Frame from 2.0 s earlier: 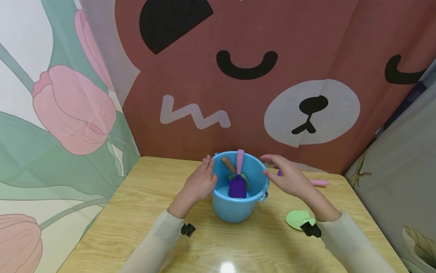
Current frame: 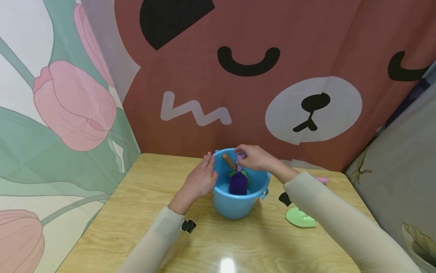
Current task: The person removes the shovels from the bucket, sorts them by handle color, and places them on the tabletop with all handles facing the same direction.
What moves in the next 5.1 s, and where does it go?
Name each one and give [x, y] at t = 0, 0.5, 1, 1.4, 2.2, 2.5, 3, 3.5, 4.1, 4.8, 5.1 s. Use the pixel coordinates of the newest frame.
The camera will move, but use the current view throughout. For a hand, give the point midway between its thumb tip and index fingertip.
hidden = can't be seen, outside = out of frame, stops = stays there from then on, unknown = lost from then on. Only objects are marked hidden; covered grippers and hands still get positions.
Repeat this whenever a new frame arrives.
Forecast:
right hand: [237, 156] [233, 159] [229, 158] [226, 158] [227, 158] [227, 158] [228, 159] [225, 156] [226, 158] stops

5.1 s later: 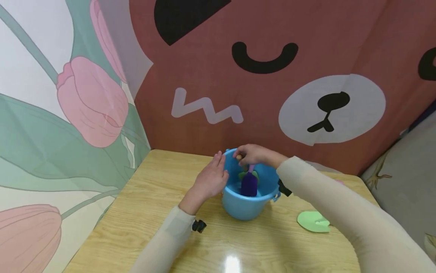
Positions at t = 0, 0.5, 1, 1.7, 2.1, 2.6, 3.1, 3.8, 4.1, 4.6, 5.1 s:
green shovel with wooden handle: [245, 171] [244, 170] [244, 168] [240, 166] [238, 164] [238, 160] [238, 158] [241, 154] [243, 153] [246, 151] [254, 152]
right hand: [238, 161] [238, 161] [238, 159] [237, 158] [238, 154] [241, 148] [241, 143] [244, 136] [247, 136] [256, 132] [269, 130]

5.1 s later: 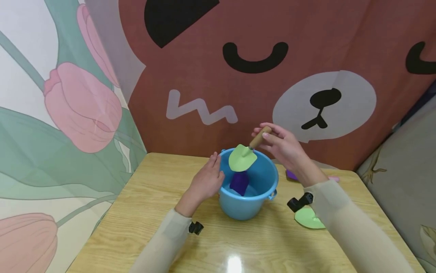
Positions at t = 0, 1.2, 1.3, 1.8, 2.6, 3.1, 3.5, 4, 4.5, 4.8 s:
green shovel with wooden handle: [248, 151] [262, 154] [264, 154] [274, 161] [288, 171] [299, 182] [306, 189] [312, 197] [317, 206] [320, 210]
right hand: [262, 129] [291, 134] [295, 135] [307, 145] [324, 157] [337, 171] [343, 179] [348, 187] [353, 197] [355, 202]

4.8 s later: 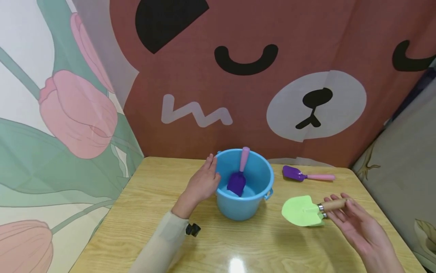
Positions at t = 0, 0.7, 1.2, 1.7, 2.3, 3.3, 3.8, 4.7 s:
green shovel with wooden handle: [314, 208] [322, 217] [327, 222] [330, 224] [331, 230] [331, 237] [329, 239] hidden
right hand: [348, 199] [357, 209] [360, 212] [366, 218] [365, 224] [361, 229] [360, 230] unknown

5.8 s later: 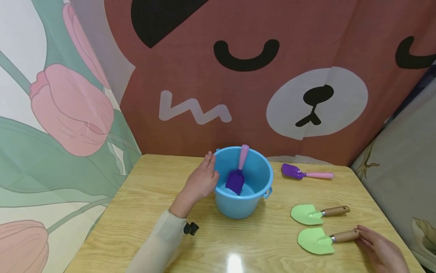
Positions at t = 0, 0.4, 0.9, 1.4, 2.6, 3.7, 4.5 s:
right hand: [364, 229] [364, 223] [372, 211] unknown

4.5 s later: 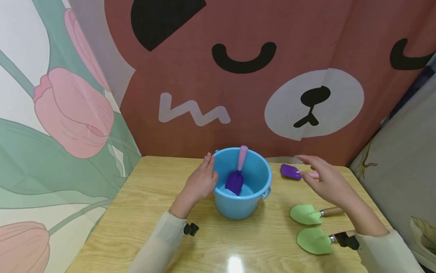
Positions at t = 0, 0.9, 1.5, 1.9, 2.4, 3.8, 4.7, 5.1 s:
right hand: [301, 165] [289, 157] [282, 153] [276, 152] [265, 148] [250, 144] [249, 145] [246, 146]

